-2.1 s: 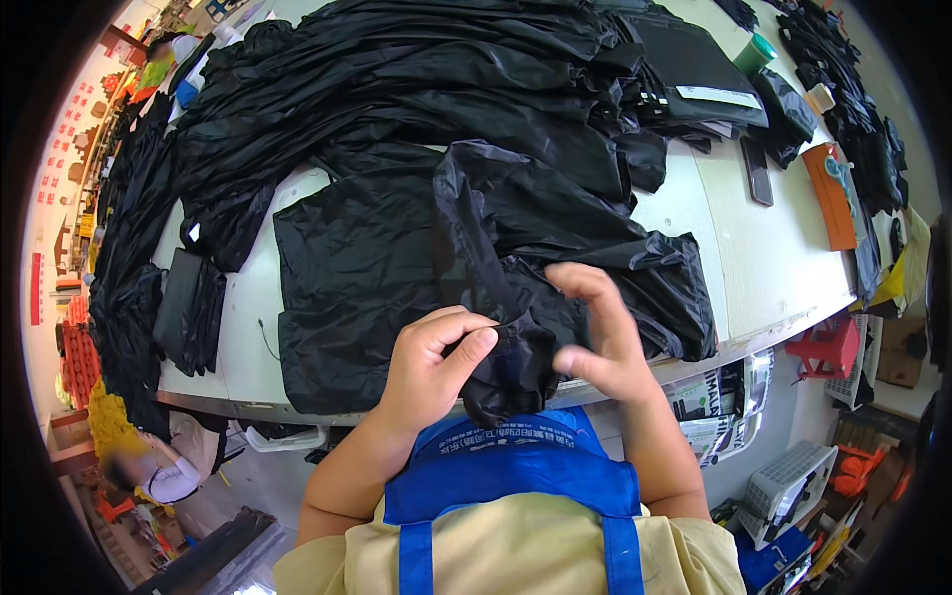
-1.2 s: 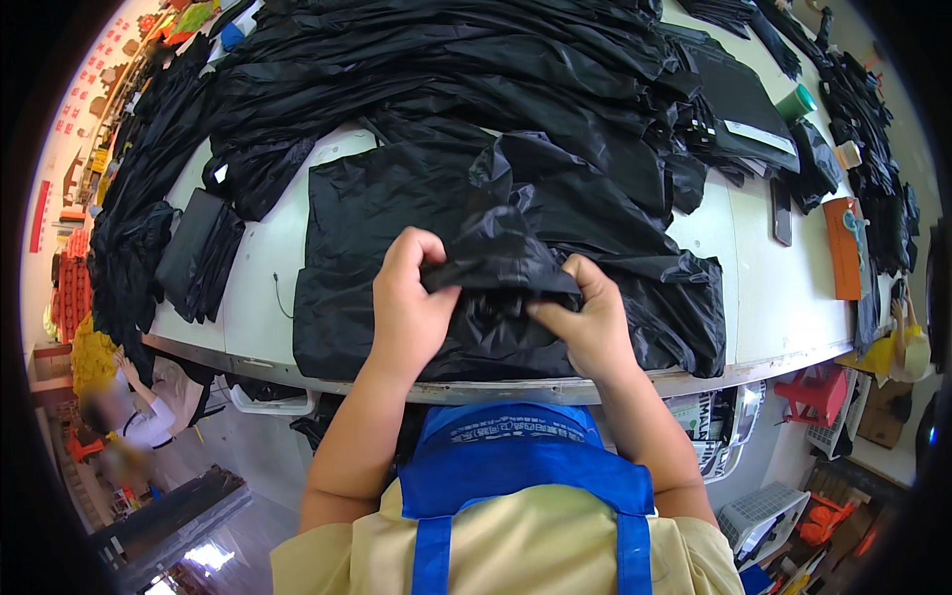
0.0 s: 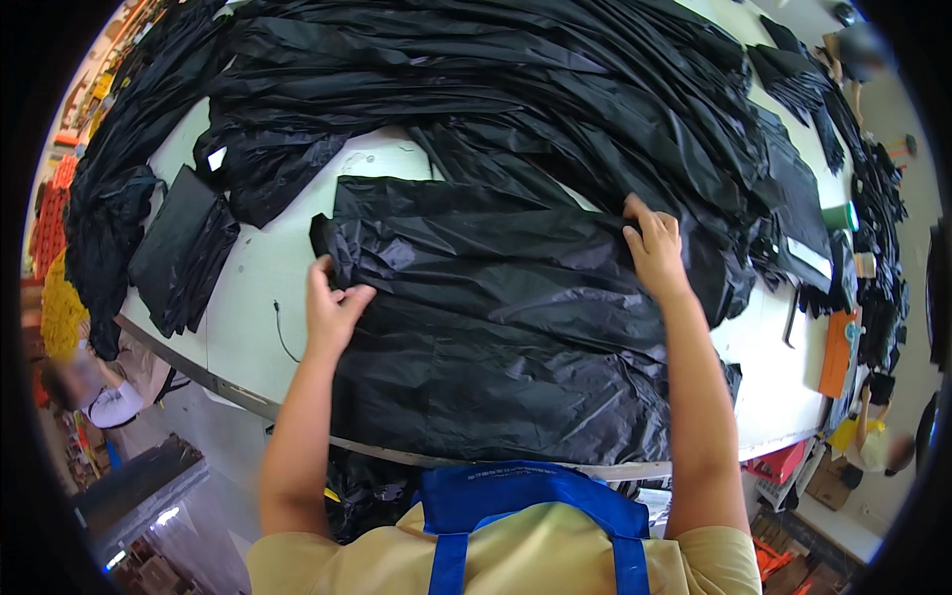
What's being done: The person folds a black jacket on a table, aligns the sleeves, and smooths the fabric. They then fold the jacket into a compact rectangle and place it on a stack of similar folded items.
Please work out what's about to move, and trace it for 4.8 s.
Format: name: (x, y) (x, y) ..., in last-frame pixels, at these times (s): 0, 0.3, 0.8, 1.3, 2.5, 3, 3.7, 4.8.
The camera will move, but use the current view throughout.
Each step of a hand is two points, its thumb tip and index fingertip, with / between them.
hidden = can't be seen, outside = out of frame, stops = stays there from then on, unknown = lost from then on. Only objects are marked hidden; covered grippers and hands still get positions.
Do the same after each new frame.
black jacket: (503, 327) (496, 320) (489, 319) (500, 318) (509, 321) (510, 304) (528, 315) (535, 386)
left hand: (351, 275)/(331, 258) (342, 257)/(337, 250) (335, 218)/(331, 206) (335, 230)/(334, 242) (354, 183)/(365, 186) (376, 186)/(379, 163) (415, 167)/(428, 159) (384, 379)/(375, 336)
right hand: (629, 239)/(632, 216) (637, 218)/(649, 225) (650, 237)/(656, 241) (656, 270)/(663, 269) (605, 341)/(599, 315) (618, 263)/(629, 228) (650, 278)/(665, 250) (714, 414)/(716, 396)

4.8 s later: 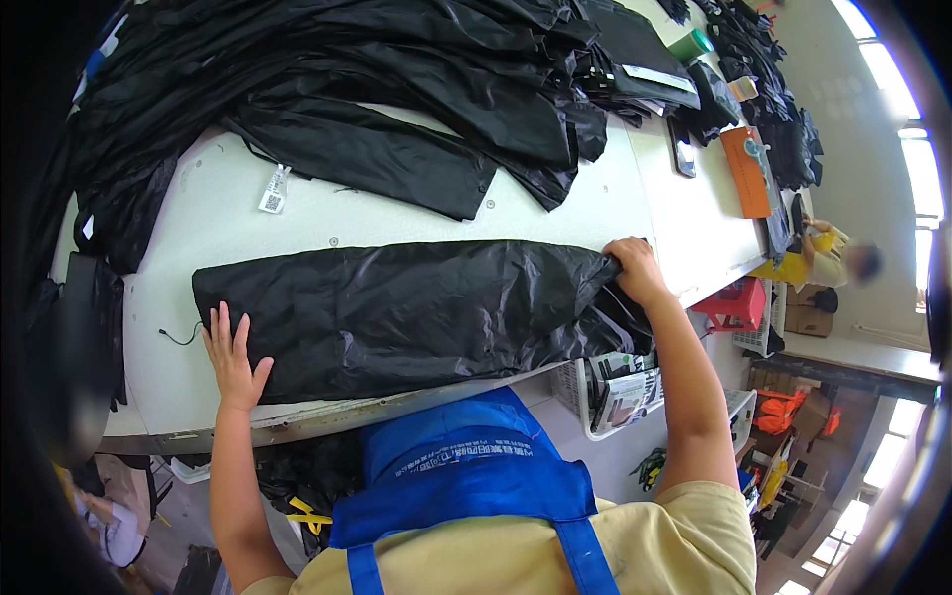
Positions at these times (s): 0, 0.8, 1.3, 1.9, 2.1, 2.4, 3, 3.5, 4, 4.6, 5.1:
black jacket: (431, 315) (381, 302) (346, 311) (336, 306) (310, 307) stops
thread snips: hidden hidden hidden hidden hidden hidden (699, 218) (334, 318) (357, 300) (344, 313) (347, 335)
left hand: (270, 359)/(243, 318) (291, 357)/(260, 315) (259, 347)/(242, 314) (312, 341)/(305, 318) (317, 342)/(312, 321) (310, 339)/(306, 329) (308, 346)/(303, 337) (337, 358)/(307, 339) (340, 349)/(321, 331) (334, 350)/(324, 344) (332, 350)/(325, 345)
right hand: (625, 262)/(615, 241) (408, 306)/(439, 243) (355, 307)/(366, 256) (345, 359)/(340, 308) (393, 302)/(388, 257) (640, 207)/(651, 189) (682, 222)/(682, 222) (343, 304)/(326, 301) (352, 307)/(339, 297) (347, 318)/(329, 299) (352, 337)/(344, 327)

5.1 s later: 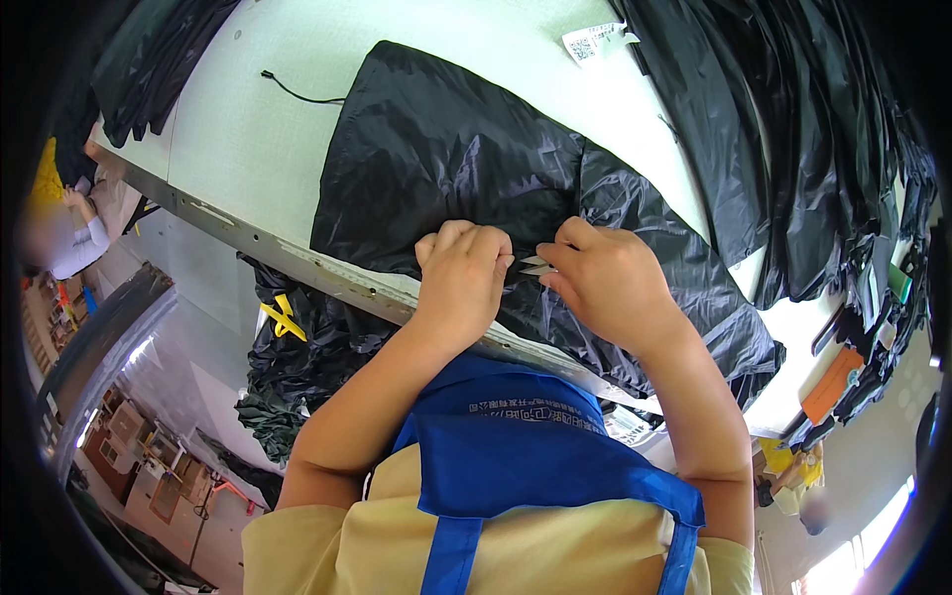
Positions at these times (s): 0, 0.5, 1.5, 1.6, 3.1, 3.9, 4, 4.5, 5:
black jacket: (535, 208) (535, 208) (662, 299) (661, 294) (724, 327) (773, 364) stops
thread snips: (541, 266) (560, 238) (689, 175) stops
folded black pants: hidden hidden hidden hidden (896, 366) (879, 343) (876, 348) (877, 349) (874, 402)
left hand: (504, 260)/(506, 253) (460, 242)/(455, 244) (652, 375)/(689, 275) (652, 365)/(687, 277) (627, 343)/(664, 320) (581, 322)/(617, 303) (584, 321)/(621, 302) (585, 317)/(630, 301) (596, 323)/(640, 306)
right hand: (553, 281)/(555, 263) (579, 250)/(578, 216) (667, 264)/(650, 232) (681, 276)/(663, 244) (757, 324)/(750, 293) (845, 354)/(859, 354) (849, 362)/(861, 362) (839, 334)/(860, 334) (853, 418)/(870, 425)

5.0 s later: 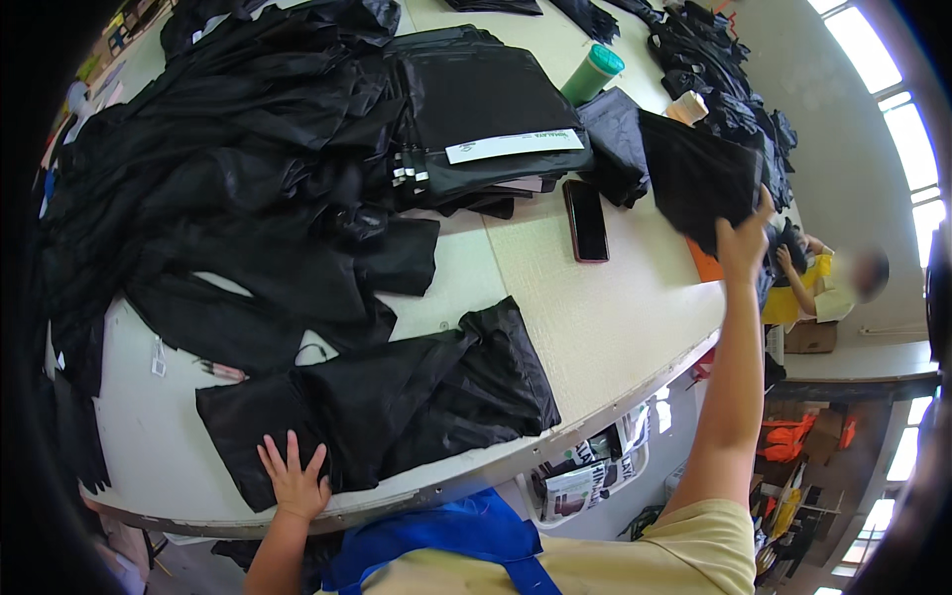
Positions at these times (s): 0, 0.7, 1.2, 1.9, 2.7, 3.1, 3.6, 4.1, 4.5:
thread snips: (220, 369) (220, 369) (220, 369) (220, 369) (220, 369) (215, 365) (220, 386) (226, 410) (221, 382)
folded black pants: (702, 178) (232, 487) (230, 486) (204, 471) (246, 431) (202, 437) (154, 442) stops
left hand: (322, 478)/(322, 448) (248, 493)/(259, 480) (261, 477)/(228, 444) (245, 441)/(217, 403) (248, 449)/(249, 441) (254, 454)/(250, 447) (254, 464)/(241, 462) (249, 461)/(237, 463) (246, 459)/(234, 462)
right hand: (723, 222)/(755, 188) (372, 451)/(390, 390) (357, 425)/(375, 375) (385, 405)/(395, 358) (412, 384)/(415, 361) (231, 367)/(231, 359) (228, 371)/(226, 363) (239, 404)/(219, 395) (233, 403)/(230, 392)

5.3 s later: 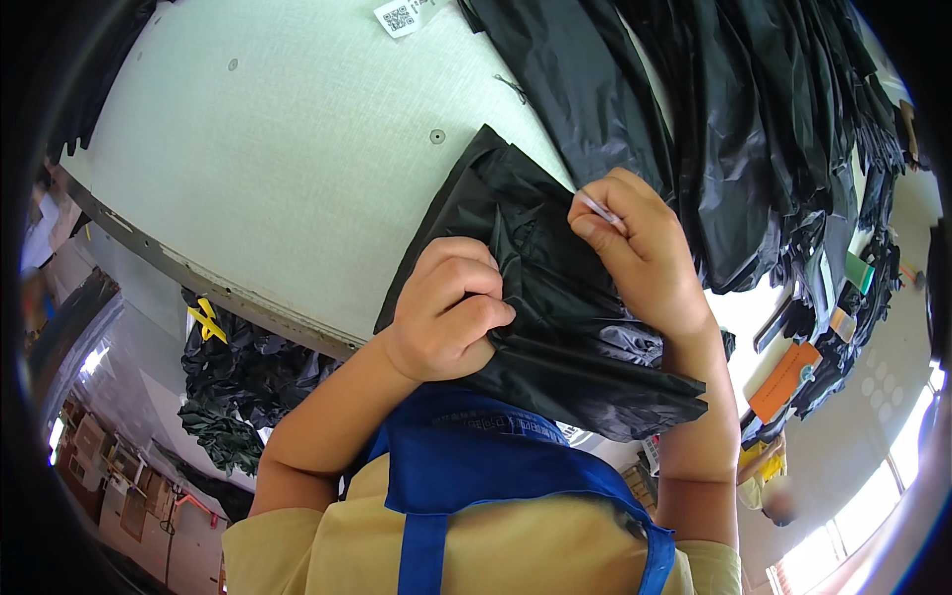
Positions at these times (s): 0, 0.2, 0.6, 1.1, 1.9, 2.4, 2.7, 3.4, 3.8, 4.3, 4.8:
thread snips: (601, 211) (610, 207) (567, 203) (581, 239) (561, 262) (690, 290) (675, 328) (692, 341) (719, 301) (626, 399) (673, 455)
folded black pants: (543, 312) (545, 314) (545, 315) (547, 323) (549, 319) (561, 317) (555, 323) (552, 339) (550, 348) (539, 373) (542, 400)
left hand: (498, 308)/(499, 311) (496, 308)/(495, 311) (489, 303)/(494, 311) (515, 273)/(519, 263) (499, 273)/(504, 274) (483, 295)/(566, 195) (484, 311)/(491, 324) (485, 366)/(490, 380) (473, 390)/(462, 415) (486, 390)/(486, 408) (445, 423)/(442, 441)
right hand: (581, 224)/(584, 208) (587, 217)/(589, 199) (570, 213)/(568, 196) (573, 255)/(572, 233) (575, 277)/(584, 250) (641, 287)/(633, 275) (630, 324)/(625, 305) (645, 335)/(639, 326) (688, 296)/(674, 295) (607, 389)/(590, 365) (640, 431)/(632, 406)

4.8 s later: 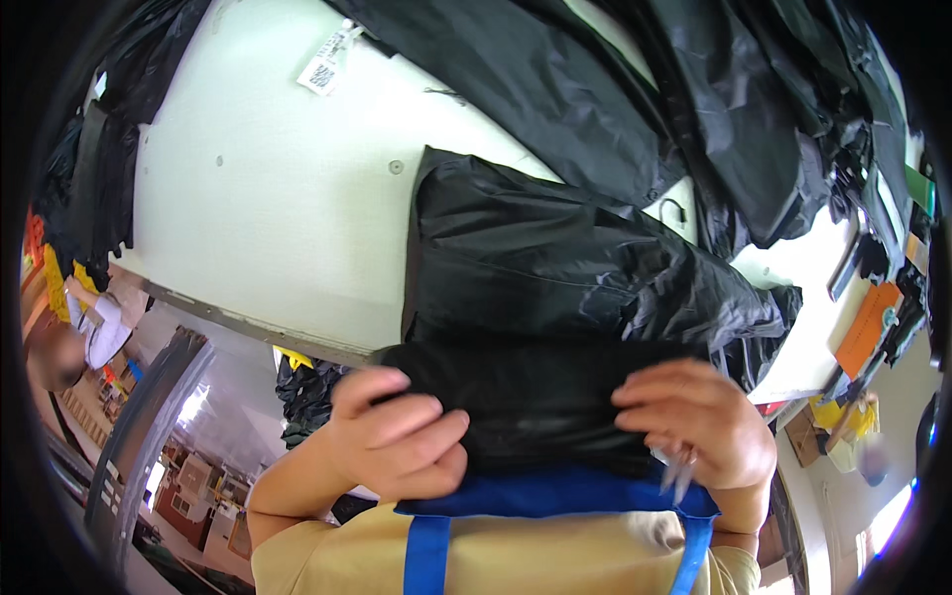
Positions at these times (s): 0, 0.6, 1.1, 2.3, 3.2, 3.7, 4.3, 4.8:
thread snips: (678, 469) (705, 417) (729, 386) (698, 367) (581, 453) (587, 532) (609, 534) (573, 428)
folded black pants: (528, 409) (569, 373) (541, 338) (547, 378) (528, 385) (525, 405) (516, 412) (518, 391)
left hand: (437, 434)/(432, 451) (457, 383)/(501, 351) (430, 396)/(380, 326) (497, 409)/(502, 428) (468, 441)/(481, 454) (435, 443)/(438, 464) (405, 438)/(416, 449) (433, 421)/(434, 449)
right hand: (651, 435)/(637, 408) (674, 413)/(649, 405) (713, 365)/(689, 342) (678, 370)/(652, 361) (566, 463)/(528, 443) (575, 517)/(546, 498) (594, 518)/(561, 500) (558, 434)/(520, 421)

